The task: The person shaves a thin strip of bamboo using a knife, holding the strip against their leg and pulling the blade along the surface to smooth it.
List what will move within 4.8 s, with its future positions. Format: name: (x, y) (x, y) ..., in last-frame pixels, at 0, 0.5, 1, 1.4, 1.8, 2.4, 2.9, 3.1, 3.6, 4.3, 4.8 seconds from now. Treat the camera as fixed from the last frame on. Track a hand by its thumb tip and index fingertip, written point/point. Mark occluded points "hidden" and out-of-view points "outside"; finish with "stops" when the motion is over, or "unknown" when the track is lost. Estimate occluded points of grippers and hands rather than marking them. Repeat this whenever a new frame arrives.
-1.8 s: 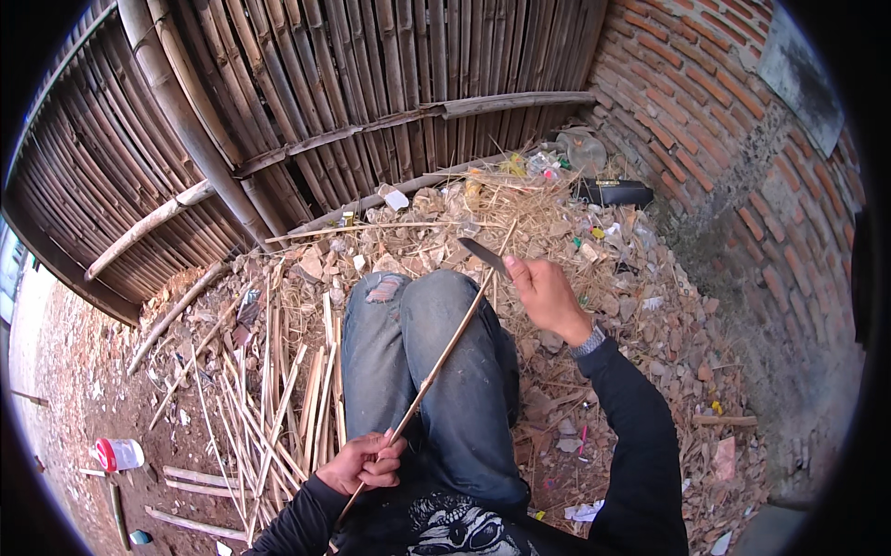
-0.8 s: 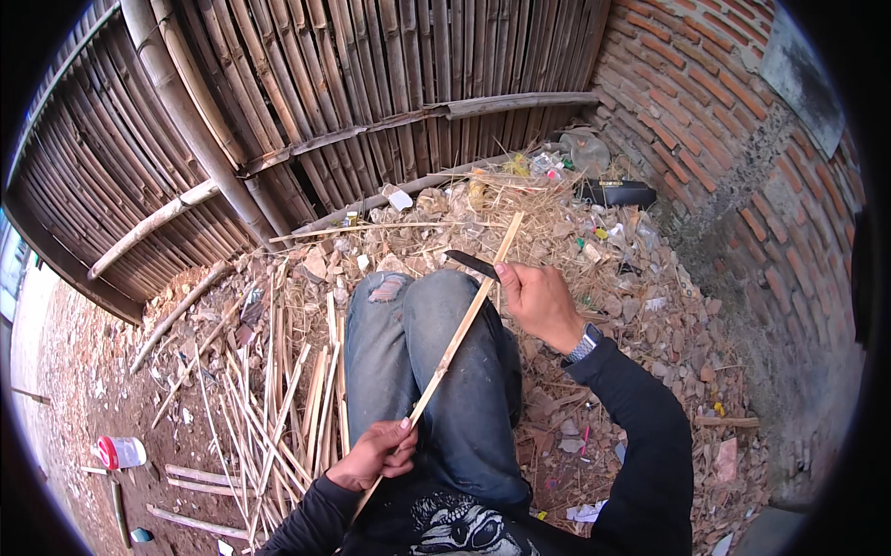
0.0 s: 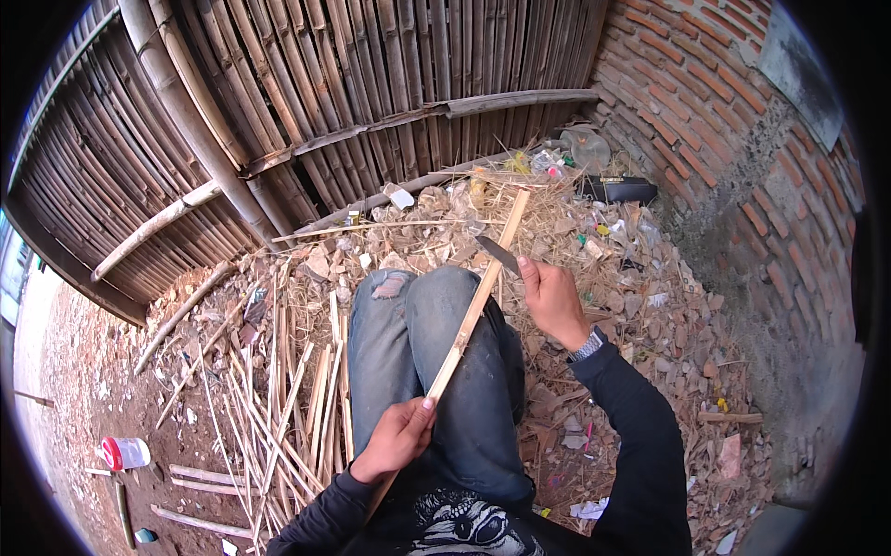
thin bamboo strip: (457, 349) (459, 336) (456, 334) (459, 331) (459, 330) (461, 333) (457, 331) (466, 333) (464, 337) (449, 350) (448, 350)
knife with pink handle: (514, 264) (473, 320) (487, 280) (510, 238) (473, 319) (487, 301) (468, 316) (481, 311) (568, 236) (559, 242) (467, 331)
left hand: (430, 401)/(428, 429) (431, 393)/(428, 421) (430, 392)/(426, 413) (429, 391)/(423, 410) (431, 389)/(426, 409) (433, 388)/(428, 411) (430, 388)/(426, 411) (433, 387)/(432, 416) (432, 390)/(428, 416) (411, 402)/(411, 429) (408, 397)/(403, 428)
right hand: (521, 260)/(525, 285) (483, 312)/(498, 337) (495, 279)/(498, 296) (512, 240)/(518, 266) (485, 314)/(490, 332) (480, 310)/(495, 330) (461, 338)/(469, 341) (471, 340)/(473, 344) (542, 252)/(567, 227) (569, 247)/(565, 264) (476, 331)/(495, 343)

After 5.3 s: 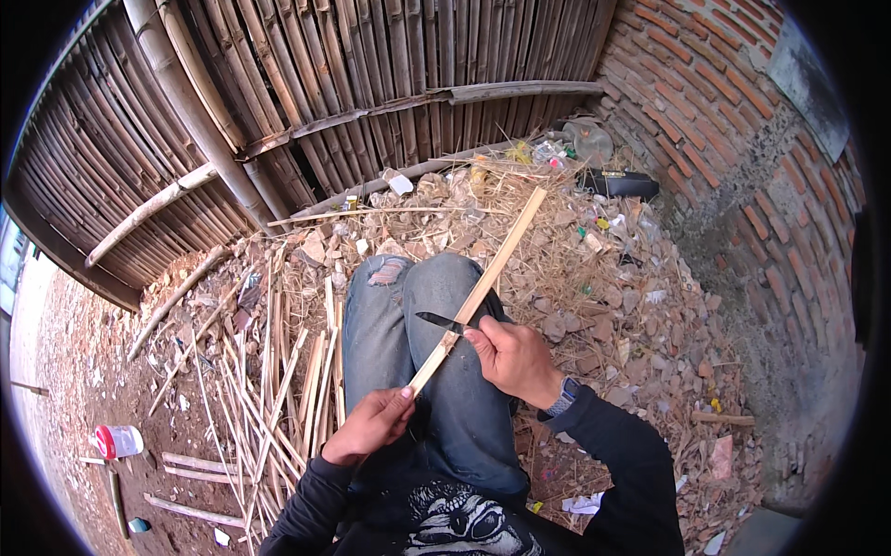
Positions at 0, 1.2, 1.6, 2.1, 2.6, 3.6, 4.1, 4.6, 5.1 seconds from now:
thin bamboo strip: (448, 341) (449, 342) (447, 348) (450, 338) (456, 340) (463, 329) stops
knife with pink handle: (461, 329) (523, 238) (482, 318) (530, 207) (468, 318) (468, 315) (568, 251) (474, 281) (464, 327)
left hand: (410, 391)/(403, 421) (418, 395)/(403, 409) (414, 396)/(402, 414) (416, 395)/(403, 412) (423, 392)/(408, 407) (429, 376)/(415, 393) (427, 375)/(418, 395) (426, 375)/(413, 394) (426, 384)/(417, 409)
right hand: (469, 331)/(489, 340) (526, 248)/(534, 272) (490, 322)/(504, 344) (538, 212)/(546, 238) (476, 320)/(491, 340) (463, 324)/(479, 329) (567, 251)/(571, 273) (481, 280)/(495, 305) (471, 324)/(489, 344)

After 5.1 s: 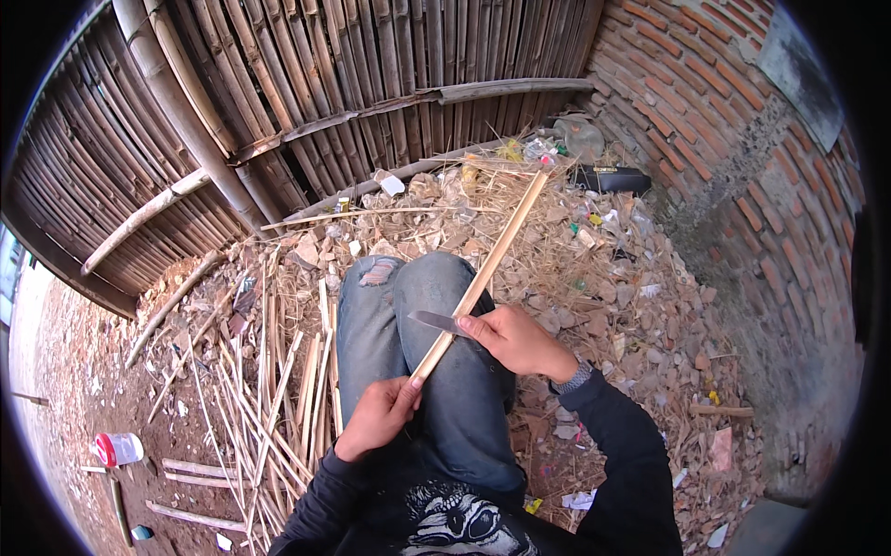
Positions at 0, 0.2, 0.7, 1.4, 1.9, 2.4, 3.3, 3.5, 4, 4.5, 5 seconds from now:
knife with pink handle: (454, 325) (493, 277) (452, 304) (512, 225) (468, 312) (465, 290) (472, 286) (467, 318) (495, 244) (481, 269) (467, 312)
left hand: (418, 383)/(411, 408) (422, 382)/(412, 402) (422, 376)/(406, 390) (420, 379)/(407, 383) (424, 373)/(414, 372) (421, 376)/(413, 366) (407, 380)/(404, 382) (402, 384)/(398, 401) (405, 386)/(407, 394) stops
right hand: (461, 322)/(480, 342) (481, 291)/(502, 311) (450, 319)/(470, 320) (517, 230)/(525, 256) (475, 312)/(481, 335) (472, 292)/(484, 313) (479, 288)/(490, 312) (477, 319)/(495, 344) (503, 251)/(514, 279) (488, 273)/(504, 302) (453, 332)/(472, 336)

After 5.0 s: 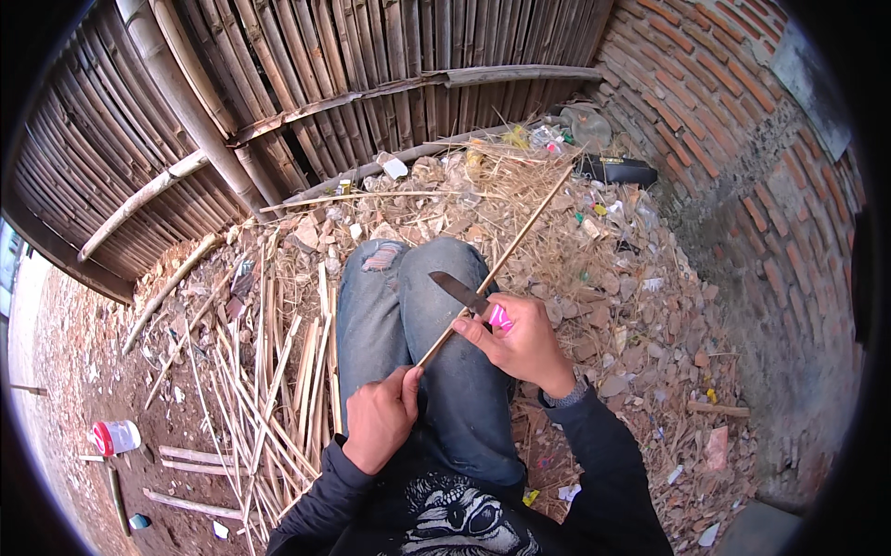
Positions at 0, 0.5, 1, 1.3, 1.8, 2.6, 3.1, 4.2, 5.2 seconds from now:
thin bamboo strip: (459, 317) (455, 326) (451, 325) (427, 354) (432, 357) (414, 364) (439, 359) (415, 364) (409, 365)
knife with pink handle: (475, 302) (459, 315) (523, 245) (573, 189) (477, 330) (520, 253) (469, 334) (497, 288) (600, 208)
left hand: (416, 372)/(410, 384) (414, 364)/(418, 385) (410, 372)/(417, 393) (385, 396)/(391, 413) (393, 404)/(396, 423) (378, 413)/(378, 435) (395, 402)/(394, 422) (381, 412)/(373, 435) (369, 409)/(356, 422)
right hand: (461, 322)/(479, 326) (459, 328)/(477, 332) (481, 266)/(520, 280) (536, 202)/(566, 224) (483, 335)/(507, 334) (522, 266)/(542, 281) (476, 343)/(505, 349) (497, 303)/(524, 312) (597, 210)/(597, 229)

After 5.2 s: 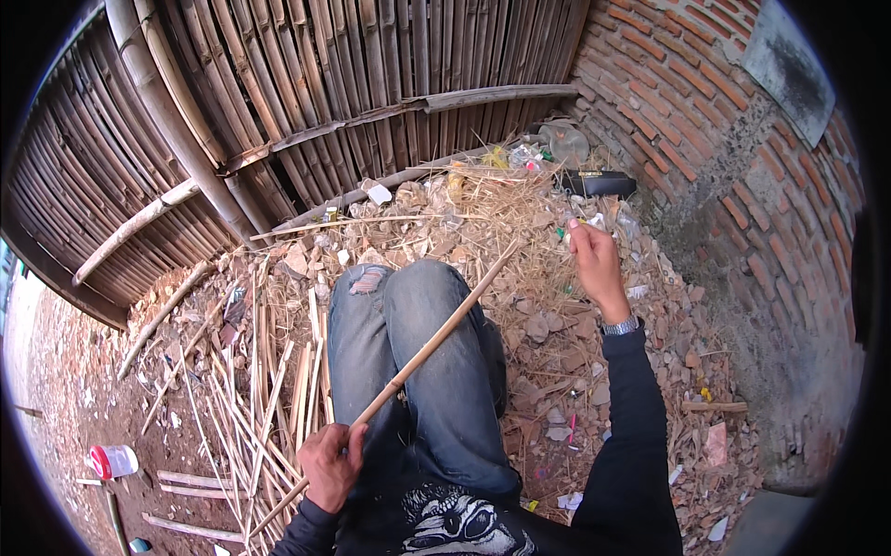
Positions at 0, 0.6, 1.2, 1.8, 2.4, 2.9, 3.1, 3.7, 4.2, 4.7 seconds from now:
thin bamboo strip: (397, 382) (397, 382) (405, 366) (405, 364) (417, 366) (407, 374) (408, 373) (411, 377) (420, 362) (416, 363)
knife with pink handle: (571, 222) (516, 250) (470, 275) (510, 237) (573, 237) (549, 230) (553, 235) (558, 241) (557, 254) (549, 245)
left hand: (361, 426)/(349, 438) (359, 428)/(350, 440) (370, 414)/(358, 427) (370, 413)/(358, 426) (376, 412)/(361, 421) unknown
right hand: (568, 224)/(570, 242) (505, 265)/(513, 254) (470, 296)/(482, 282) (509, 253)/(519, 252) (534, 250)/(549, 239) (509, 244)/(508, 257) (512, 246)/(511, 259) (518, 252)/(516, 263) (518, 262)/(511, 270) (516, 255)/(512, 279)

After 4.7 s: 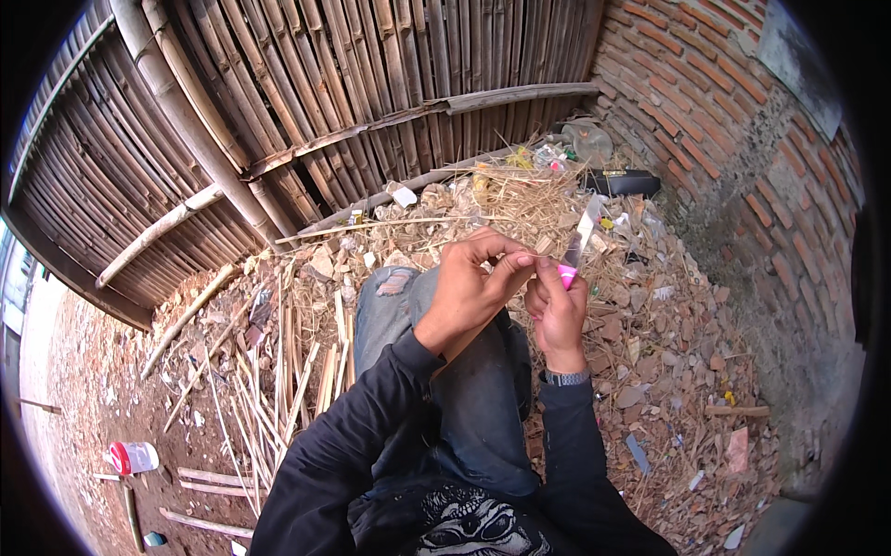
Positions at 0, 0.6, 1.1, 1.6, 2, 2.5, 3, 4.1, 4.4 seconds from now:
thin bamboo strip: (443, 364) (441, 367) (438, 363) (432, 365) (427, 377) (426, 384) (433, 370) (446, 346) (440, 346)
knife with pink handle: (576, 246) (604, 237) (534, 292) (526, 259) (510, 296) (592, 231) (534, 235) (503, 268) (482, 298)
left hand: (526, 254)/(525, 254) (460, 365)/(453, 315) (434, 382)/(436, 353) (430, 381)/(434, 353) (425, 390)/(425, 368) (419, 402)/(420, 378) (430, 386)/(433, 362) (443, 361)/(442, 345) (439, 358)/(437, 349)
right hand: (544, 256)/(540, 280) (564, 240)/(558, 262) (508, 286)/(518, 299) (514, 290)/(539, 300) (503, 314)/(529, 318) (575, 236)/(587, 254) (539, 247)/(545, 267) (503, 284)/(514, 305) (486, 302)/(495, 328)

